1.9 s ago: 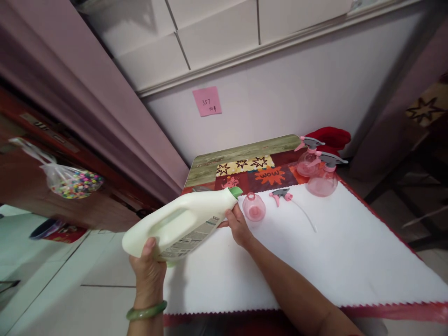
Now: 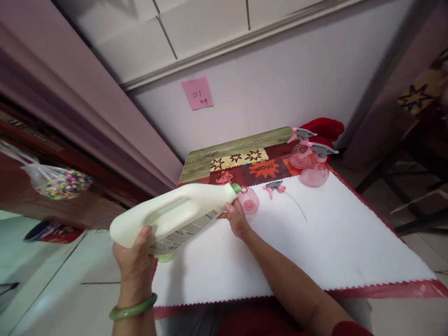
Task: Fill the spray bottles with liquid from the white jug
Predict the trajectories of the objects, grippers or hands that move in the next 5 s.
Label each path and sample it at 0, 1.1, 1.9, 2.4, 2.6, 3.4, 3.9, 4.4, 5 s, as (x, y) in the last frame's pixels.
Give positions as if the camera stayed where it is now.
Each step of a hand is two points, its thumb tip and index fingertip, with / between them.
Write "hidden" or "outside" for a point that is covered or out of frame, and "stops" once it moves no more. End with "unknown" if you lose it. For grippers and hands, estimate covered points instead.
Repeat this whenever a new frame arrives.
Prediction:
left hand: (152, 224)/(141, 220) (150, 223)/(135, 220) (150, 221)/(136, 218) (150, 221)/(136, 216) (150, 221)/(136, 216) (149, 221)/(134, 214) stops

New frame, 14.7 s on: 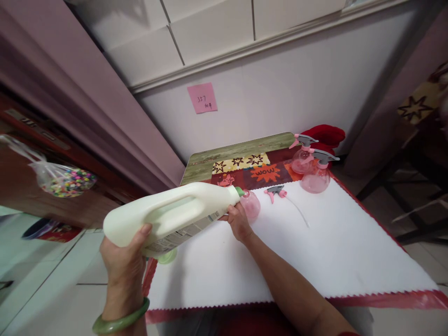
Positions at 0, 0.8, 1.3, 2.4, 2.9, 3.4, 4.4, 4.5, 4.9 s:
white jug with green spout: (174, 217) (174, 217) (174, 217) (189, 203) (195, 203) (178, 208) stops
pink and grey spray head with tube: (277, 190) (277, 190) (277, 190) (277, 190) (277, 190) (277, 190) (276, 190) (277, 188) (278, 133)
left hand: (152, 223)/(134, 215) (152, 223)/(135, 215) (153, 223)/(136, 216) (147, 223)/(152, 209) (181, 233)/(190, 231) (202, 243)/(204, 241) (262, 210)/(239, 195) (261, 211)/(239, 195) (260, 212)/(242, 198)
right hand: (227, 206)/(224, 197) (227, 207)/(224, 197) (227, 206)/(224, 197) (206, 194)/(215, 178) (167, 204)/(185, 180) (162, 215)/(178, 179) (278, 194)/(282, 193) (278, 190)/(283, 191) (279, 144)/(273, 146)

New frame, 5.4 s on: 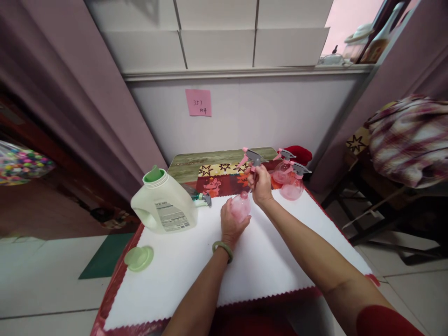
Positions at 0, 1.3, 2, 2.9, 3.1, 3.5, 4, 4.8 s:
translucent pink bottle: (241, 207) (232, 249) (234, 249) (226, 251) (226, 250) (230, 249) (242, 246) (240, 260)
pink and grey spray head with tube: (253, 158) (235, 191) (246, 189) (253, 198) (251, 197) (255, 193) (258, 189) (267, 194)
left hand: (248, 217)/(233, 199) (208, 234)/(250, 238) (213, 230)/(256, 245) (210, 226)/(247, 251) (212, 225)/(245, 252) (208, 231)/(235, 230) (228, 240)/(232, 231) (224, 228)/(261, 255)
right hand: (256, 167)/(253, 169) (242, 203)/(227, 197) (251, 203)/(235, 195) (252, 217)/(239, 204) (249, 217)/(237, 207) (253, 213)/(241, 203) (257, 202)/(243, 204) (275, 207)/(254, 219)

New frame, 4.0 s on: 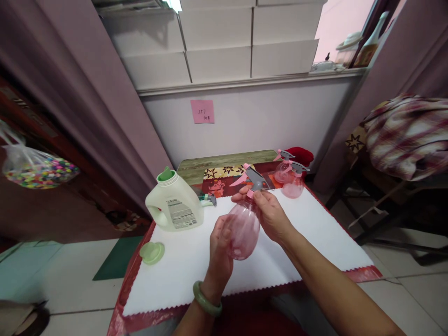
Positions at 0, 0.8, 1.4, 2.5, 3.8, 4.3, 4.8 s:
translucent pink bottle: (242, 229) (241, 238) (240, 233) (244, 227) (236, 214) (238, 218) (235, 222)
pink and grey spray head with tube: (254, 179) (259, 180) (255, 179) (265, 175) (242, 179) (244, 189) (240, 193)
left hand: (230, 225)/(235, 220) (227, 217)/(260, 239) (237, 232)/(232, 220) (229, 215)/(247, 217) (223, 209)/(237, 207) (229, 211)/(243, 213) (225, 213)/(236, 208)
right hand: (253, 190)/(243, 195) (266, 190)/(252, 205) (252, 189)/(246, 200) (261, 186)/(254, 195) (238, 185)/(232, 195) (232, 193)/(236, 200) (228, 203)/(233, 199)

